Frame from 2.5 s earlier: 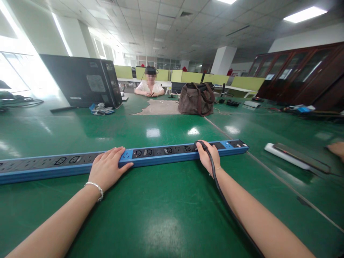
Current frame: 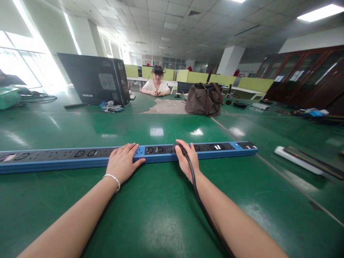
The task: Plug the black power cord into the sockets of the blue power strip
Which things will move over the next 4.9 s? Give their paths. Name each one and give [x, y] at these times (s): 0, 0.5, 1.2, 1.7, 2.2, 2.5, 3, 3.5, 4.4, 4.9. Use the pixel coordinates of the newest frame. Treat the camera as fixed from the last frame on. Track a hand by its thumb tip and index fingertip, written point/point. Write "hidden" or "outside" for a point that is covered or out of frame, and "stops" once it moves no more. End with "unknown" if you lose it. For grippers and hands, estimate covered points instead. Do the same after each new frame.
black power cord with plug: [182, 149] [172, 148] [175, 146] [170, 149] [171, 150] [173, 150] [172, 149] [185, 136] [139, 151] [138, 156]
left hand: [143, 158]/[138, 145] [144, 158]/[138, 145] [143, 158]/[138, 145] [144, 158]/[138, 145] [143, 158]/[137, 145] [143, 158]/[136, 144] [143, 158]/[137, 145] [143, 158]/[137, 146] [135, 156]/[141, 142] [143, 155]/[146, 149]
right hand: [177, 147]/[175, 142] [169, 146]/[168, 141] [172, 144]/[171, 141] [168, 148]/[168, 143] [169, 151]/[168, 142] [169, 151]/[169, 143] [169, 151]/[167, 145] [180, 139]/[182, 134] [140, 151]/[139, 148] [158, 161]/[153, 150]

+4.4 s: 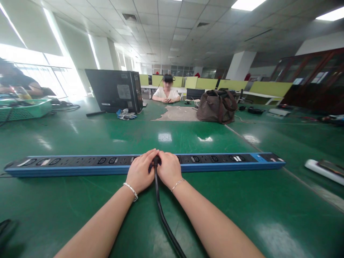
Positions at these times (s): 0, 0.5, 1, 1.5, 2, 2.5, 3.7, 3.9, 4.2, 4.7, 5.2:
black power cord with plug: [156, 161] [155, 166] [155, 166] [155, 164] [155, 163] [156, 161] [122, 144] [118, 144] [121, 151] [121, 155] [121, 158]
left hand: [153, 165]/[158, 151] [161, 164]/[163, 158] [159, 162]/[164, 157] [160, 163]/[162, 155] [160, 163]/[162, 155] [159, 162]/[160, 154] [127, 143]/[126, 140] [123, 144]/[123, 141] [125, 152]/[126, 148] [125, 158]/[125, 153] [124, 161]/[123, 155]
right hand: [157, 160]/[156, 157] [174, 172]/[170, 160] [172, 169]/[169, 159] stops

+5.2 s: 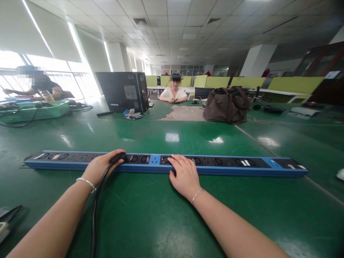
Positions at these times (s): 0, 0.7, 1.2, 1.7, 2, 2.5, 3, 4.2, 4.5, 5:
black power cord with plug: [121, 156] [121, 158] [121, 157] [121, 157] [120, 157] [139, 156] [153, 157] [151, 160] [150, 160] [151, 164]
left hand: [123, 160]/[123, 153] [126, 159]/[125, 153] [127, 159]/[127, 152] [126, 158]/[126, 153] [126, 158]/[126, 153] [142, 157]/[142, 150] [155, 160]/[156, 151] [148, 167]/[153, 150] [147, 165]/[152, 151] [148, 165]/[152, 155]

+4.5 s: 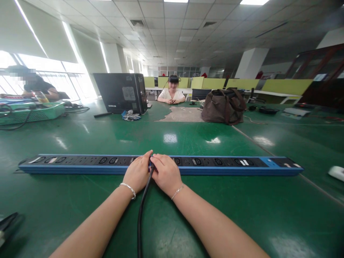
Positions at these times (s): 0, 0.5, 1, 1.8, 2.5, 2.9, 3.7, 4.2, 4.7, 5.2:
black power cord with plug: [151, 162] [152, 165] [156, 157] [190, 158] [188, 162] stops
left hand: [148, 167]/[152, 152] [149, 167]/[153, 157] [154, 168]/[154, 156] [159, 169]/[153, 155] [159, 170]/[153, 155] [158, 170]/[153, 155] [161, 170]/[161, 158] [165, 175]/[168, 161] [163, 174]/[169, 161] [162, 174]/[169, 161]
right hand: [152, 167]/[149, 159] [152, 166]/[149, 161] [157, 159]/[154, 152] [188, 159]/[185, 153] [186, 162]/[183, 156] [185, 162]/[184, 156] [185, 161]/[183, 156] [185, 161]/[183, 155] [185, 159]/[186, 155] [185, 159]/[186, 155]

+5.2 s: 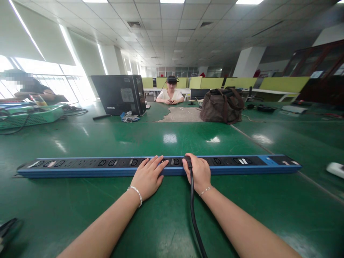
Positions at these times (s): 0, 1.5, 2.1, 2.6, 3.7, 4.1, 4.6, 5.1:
black power cord with plug: [188, 161] [234, 157] [232, 161] [232, 160] [257, 153] [271, 158] [265, 157] [265, 157]
right hand: [184, 159]/[185, 155] [230, 155]/[226, 153] [227, 160]/[224, 155] [227, 160]/[225, 154] [258, 153]/[250, 147] [268, 156]/[261, 153] [261, 155]/[255, 152] [261, 155]/[255, 153]

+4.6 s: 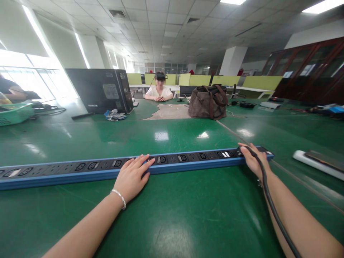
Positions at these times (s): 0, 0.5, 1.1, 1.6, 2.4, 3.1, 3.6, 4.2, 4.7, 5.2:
black power cord with plug: [245, 149] [245, 149] [246, 152] [246, 151] [246, 152] [246, 151] [250, 150] [255, 149] [255, 151] [255, 152]

